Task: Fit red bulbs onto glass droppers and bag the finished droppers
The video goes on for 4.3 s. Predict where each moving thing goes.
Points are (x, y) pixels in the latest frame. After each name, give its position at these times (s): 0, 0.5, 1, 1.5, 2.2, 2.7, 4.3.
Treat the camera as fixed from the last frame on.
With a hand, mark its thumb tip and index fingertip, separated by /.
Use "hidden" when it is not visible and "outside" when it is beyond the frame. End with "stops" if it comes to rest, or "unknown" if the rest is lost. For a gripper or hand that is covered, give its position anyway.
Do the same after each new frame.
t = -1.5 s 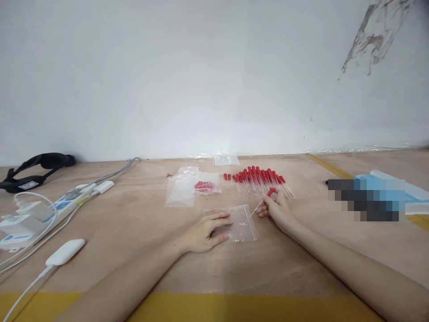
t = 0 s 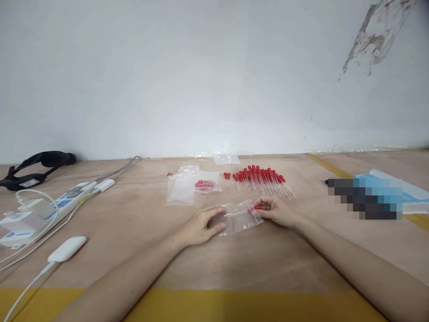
glass dropper with red bulb: (244, 212) (238, 223) stops
glass dropper with red bulb: hidden hidden hidden (259, 172) (252, 209) (240, 216) (237, 221)
right hand: (254, 214)/(253, 211) (254, 216)/(252, 218) (251, 177)/(253, 179) (257, 175)/(258, 175) (262, 206)/(259, 204) (252, 214)/(252, 213) (263, 187)/(270, 171)

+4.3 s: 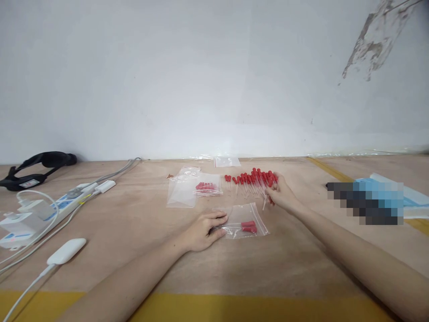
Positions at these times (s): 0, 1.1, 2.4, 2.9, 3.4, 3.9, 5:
glass dropper with red bulb: (267, 194) (247, 216) (236, 217) (236, 217) (236, 217) (236, 217) hidden
glass dropper with red bulb: hidden hidden hidden (267, 199) (267, 200) (266, 204) (237, 218)
right hand: (264, 189)/(271, 173) (255, 217)/(253, 216) (240, 181)/(242, 177) (263, 198)/(273, 181) (263, 199)/(271, 189) (267, 199)/(270, 197) (257, 191)/(256, 193)

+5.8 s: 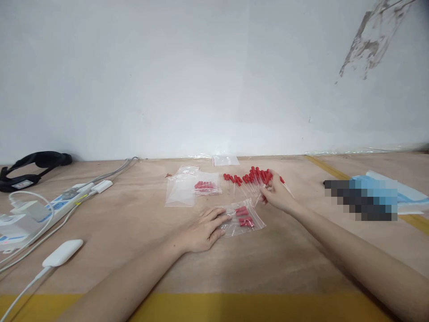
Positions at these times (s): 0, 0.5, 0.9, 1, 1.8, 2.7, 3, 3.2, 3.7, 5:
clear zip bag: (241, 218) (241, 218) (240, 217) (240, 217) (239, 217) (245, 198) (216, 175) (207, 183) stops
clear zip bag: hidden hidden hidden hidden hidden (181, 190) (181, 190) (181, 190) (181, 190) (242, 225)
glass dropper with red bulb: (263, 189) (267, 202) (260, 204) (259, 204) (242, 217) hidden hidden hidden hidden hidden
left hand: (224, 231)/(233, 217) (224, 231)/(232, 217) (224, 231)/(233, 218) (225, 231)/(233, 217) (226, 231)/(237, 219) (202, 199)/(206, 190) (184, 193)/(181, 185) (186, 196)/(183, 189) (176, 188)/(178, 187) (226, 240)/(237, 226)
right hand: (259, 188)/(265, 171) (261, 201)/(270, 190) (258, 200)/(266, 195) (259, 200)/(264, 196) (251, 215)/(246, 213) (257, 185)/(254, 187) (228, 170)/(227, 169) (212, 180)/(210, 175) (236, 186)/(238, 188) (265, 202)/(278, 183)

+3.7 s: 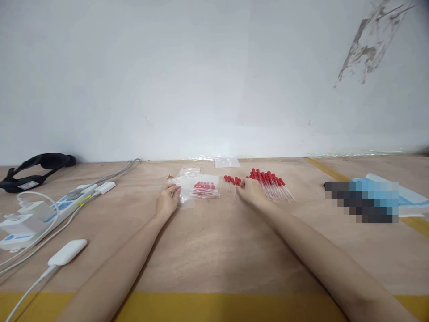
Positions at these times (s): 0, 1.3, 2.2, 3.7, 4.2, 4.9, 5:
clear zip bag: (182, 191) (243, 226) (243, 222) stops
glass dropper with red bulb: hidden (271, 202) (266, 204) (242, 225) stops
left hand: (178, 189)/(180, 189) (227, 241)/(238, 227) (227, 240)/(235, 221) (226, 233)/(234, 222) stops
right hand: (237, 187)/(238, 190) (266, 203)/(278, 185) (266, 199)/(272, 196) (257, 199)/(256, 202) (235, 182)/(234, 178) (267, 196)/(271, 188) (267, 196)/(273, 188)

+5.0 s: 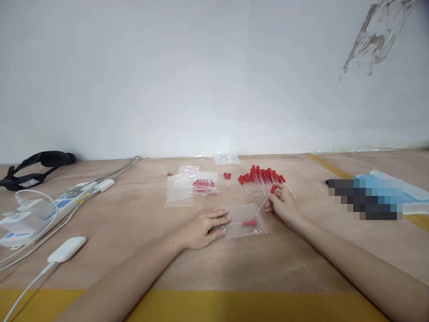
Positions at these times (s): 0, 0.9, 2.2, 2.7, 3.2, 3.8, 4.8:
glass dropper with red bulb: (266, 199) (249, 215) (237, 218) stops
glass dropper with red bulb: (229, 181) (229, 181) (229, 181) (248, 187) (269, 193) (265, 199) (243, 214)
right hand: (267, 193)/(273, 185) (259, 216)/(259, 213) (237, 184)/(236, 181) (224, 176)/(227, 176) (269, 189)/(277, 179) (264, 199)/(274, 192) (252, 212)/(252, 212)

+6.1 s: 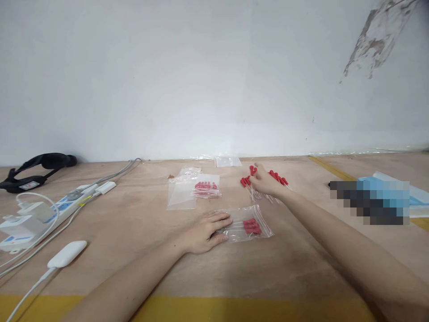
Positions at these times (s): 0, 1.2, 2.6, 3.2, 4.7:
glass dropper with red bulb: (252, 182) (248, 217) (238, 215) (238, 215) hidden
glass dropper with red bulb: hidden hidden (247, 184) (267, 201) (246, 215)
right hand: (250, 179)/(249, 169) (255, 212)/(257, 210) (245, 184)/(246, 174) (266, 198)/(276, 191) (257, 211)/(254, 212)

